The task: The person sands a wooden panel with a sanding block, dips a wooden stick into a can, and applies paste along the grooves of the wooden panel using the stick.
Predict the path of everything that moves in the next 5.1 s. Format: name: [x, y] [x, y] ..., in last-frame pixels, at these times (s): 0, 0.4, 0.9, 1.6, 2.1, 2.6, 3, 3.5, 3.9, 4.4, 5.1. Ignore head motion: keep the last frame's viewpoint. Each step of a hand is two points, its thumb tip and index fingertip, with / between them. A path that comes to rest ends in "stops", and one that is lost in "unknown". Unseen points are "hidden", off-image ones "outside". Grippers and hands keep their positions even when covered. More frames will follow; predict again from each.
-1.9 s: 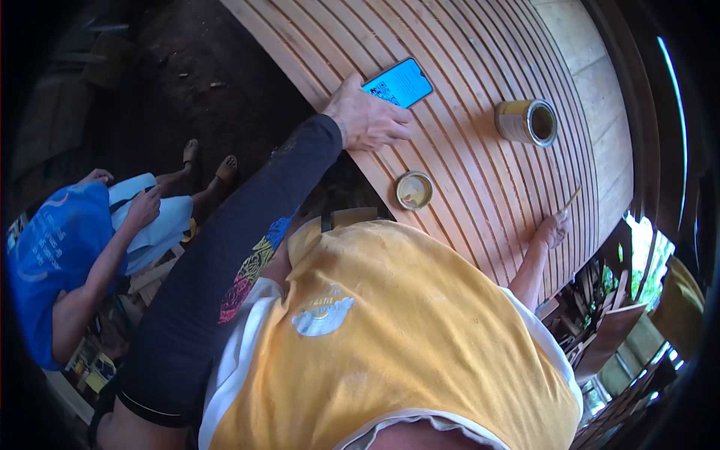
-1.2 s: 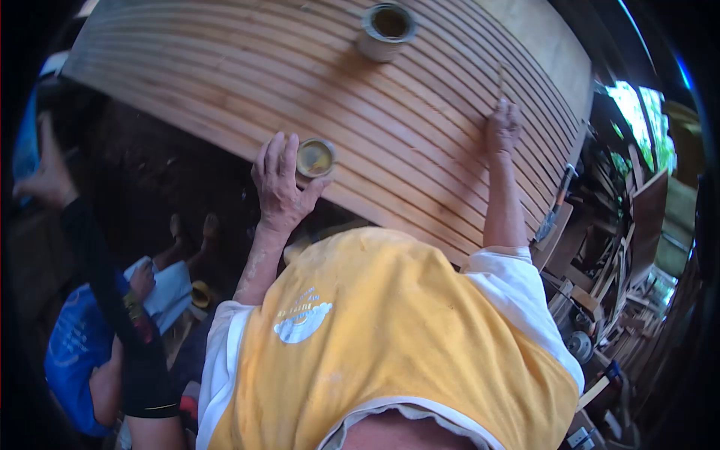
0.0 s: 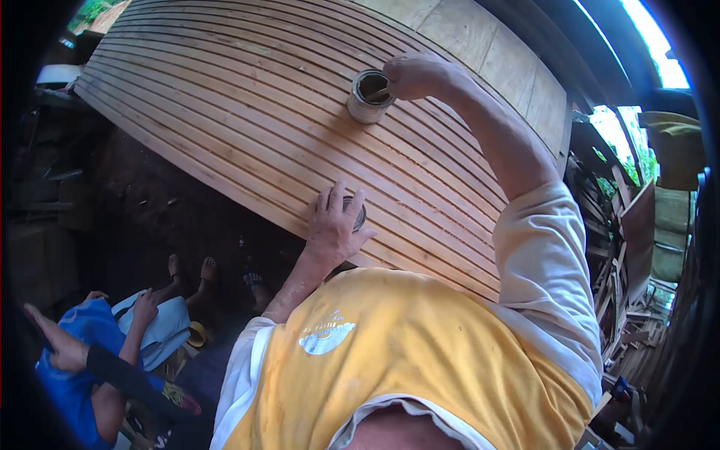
thin wooden stick: [379, 92] [411, 96] [503, 164] [481, 129] [476, 136] [482, 142] [483, 143] [486, 146] [493, 153] [476, 140] [470, 132]
round metal can lid: [351, 213] [344, 189] [382, 93] [365, 100] [365, 101] [365, 104] [366, 104] [365, 103] [365, 103] [365, 100] [356, 101]
left hand: [365, 226]/[361, 193] [358, 189]/[357, 165] [399, 95]/[405, 71] [391, 102]/[397, 77] [390, 101]/[397, 76] [391, 102]/[396, 76] [392, 102]/[397, 77] [392, 102]/[398, 77] [392, 101]/[397, 76] [393, 100]/[398, 77] [380, 95]/[388, 73]
right hand: [395, 85]/[402, 83] [429, 112]/[429, 126] [510, 178]/[509, 190] [491, 141]/[493, 151] [484, 150]/[487, 159] [485, 153]/[486, 164] [485, 155]/[487, 166] [488, 159]/[489, 169] [490, 164]/[491, 174] [482, 156]/[484, 165] [471, 145]/[472, 155]

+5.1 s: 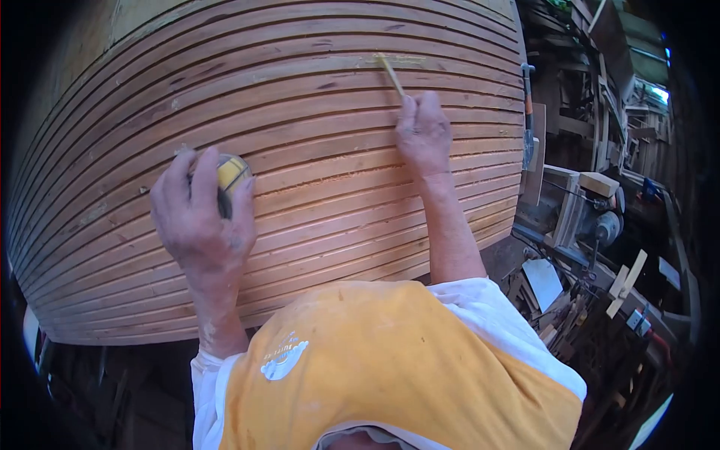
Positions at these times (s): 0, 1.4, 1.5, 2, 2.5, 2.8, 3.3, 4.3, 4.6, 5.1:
thin wooden stick: [393, 75] [409, 76] [396, 77] [355, 76] [417, 58] [351, 54] [405, 69] [412, 74] [418, 73] [427, 74]
round metal can lid: [219, 202] [178, 195] stops
left hand: [235, 180]/[212, 151] [199, 176]/[176, 145] stops
right hand: [405, 98]/[413, 106] [413, 95]/[421, 114] [413, 95]/[421, 114] [377, 94]/[391, 102] [440, 60]/[457, 62] [379, 54]/[400, 51] [418, 88]/[428, 94] [423, 97]/[432, 102] [430, 96]/[439, 102] [437, 97]/[446, 103]

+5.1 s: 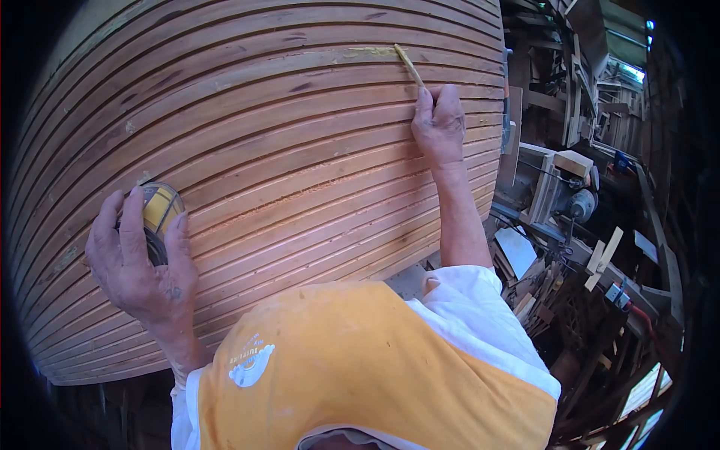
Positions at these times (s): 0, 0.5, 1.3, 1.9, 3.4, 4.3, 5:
thin wooden stick: [409, 66] [415, 69] [375, 68] [342, 72] [365, 49] [293, 65] [348, 54]
right hand: [420, 92]/[430, 98] [426, 93]/[434, 101] [383, 92]/[390, 105] [364, 95]/[377, 101] [394, 54]/[411, 54] [331, 66]/[353, 64] [375, 63]/[394, 68]

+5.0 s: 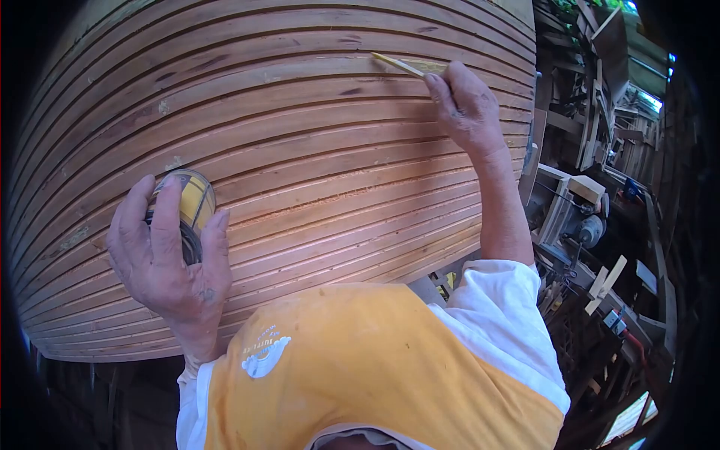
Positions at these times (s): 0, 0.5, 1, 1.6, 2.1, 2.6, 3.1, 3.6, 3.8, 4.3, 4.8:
thin wooden stick: [399, 65] [419, 59] [398, 57] [409, 85] [417, 87] [363, 111] [210, 235] [368, 134] [427, 98] [416, 84] [393, 82]
round metal can lid: [184, 243] [183, 243] [179, 246] [169, 268] [169, 269] [130, 312] [153, 344] [169, 300] [192, 237] [193, 230] [193, 230]
left hand: [211, 214]/[178, 179] [213, 213]/[176, 179] [206, 219]/[173, 192] [196, 232]/[155, 219] [198, 232]/[155, 218] [121, 368]/[88, 248] [157, 390]/[96, 254] [209, 281]/[142, 235] [235, 234]/[206, 191] [236, 226]/[208, 179] [235, 227]/[207, 182]
right hand: [426, 79]/[442, 85] [449, 60]/[466, 60] [432, 59]/[449, 57] [424, 110]/[435, 114] [431, 108]/[441, 119] [404, 136]/[419, 146] [237, 221]/[238, 208] [404, 160]/[414, 166] [438, 127]/[443, 132] [433, 112]/[440, 116] [414, 107]/[422, 111]

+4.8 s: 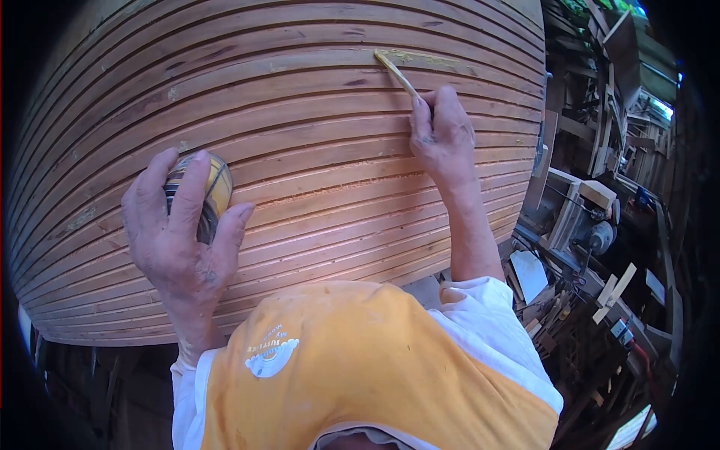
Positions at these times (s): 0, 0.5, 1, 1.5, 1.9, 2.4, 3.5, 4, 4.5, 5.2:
thin wooden stick: [397, 74] [396, 77] [371, 74] [378, 74] [381, 74] [381, 72] [413, 82] [426, 79] [408, 80] [447, 85]
right hand: [418, 99]/[427, 103] [417, 99]/[426, 105] [395, 97]/[405, 100] [398, 100]/[407, 103] [399, 99]/[409, 102] [403, 93]/[415, 109] [431, 102]/[438, 113] [436, 102]/[443, 117] [432, 106]/[436, 119] [462, 108]/[466, 119]

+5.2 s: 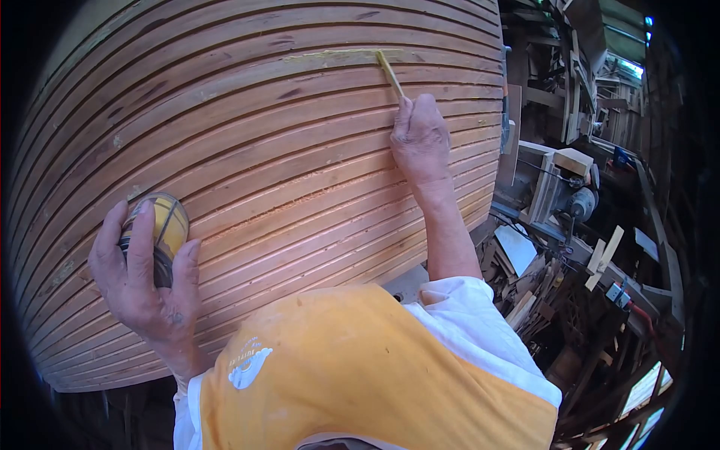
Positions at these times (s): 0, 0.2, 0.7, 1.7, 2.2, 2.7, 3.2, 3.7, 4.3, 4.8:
thin wooden stick: [391, 77] [428, 72] [419, 70] [417, 71] [439, 72] [435, 69] [443, 68] [453, 63] [423, 50] [406, 48]
left hand: [183, 244]/[151, 207] [182, 243]/[149, 205] [183, 244]/[150, 204] [182, 241]/[149, 203] [170, 242]/[141, 202] [161, 244]/[134, 206] [161, 246]/[135, 205] [163, 244]/[136, 204] [168, 243]/[138, 202] [170, 242]/[137, 201]
right hand: [410, 98]/[417, 109] [431, 93]/[435, 106] [428, 94]/[436, 105] [430, 96]/[439, 106] [441, 99]/[448, 105] [448, 95]/[455, 101] [454, 93]/[461, 97] [476, 74]/[484, 79] [453, 49]/[468, 51] [433, 45]/[444, 43]

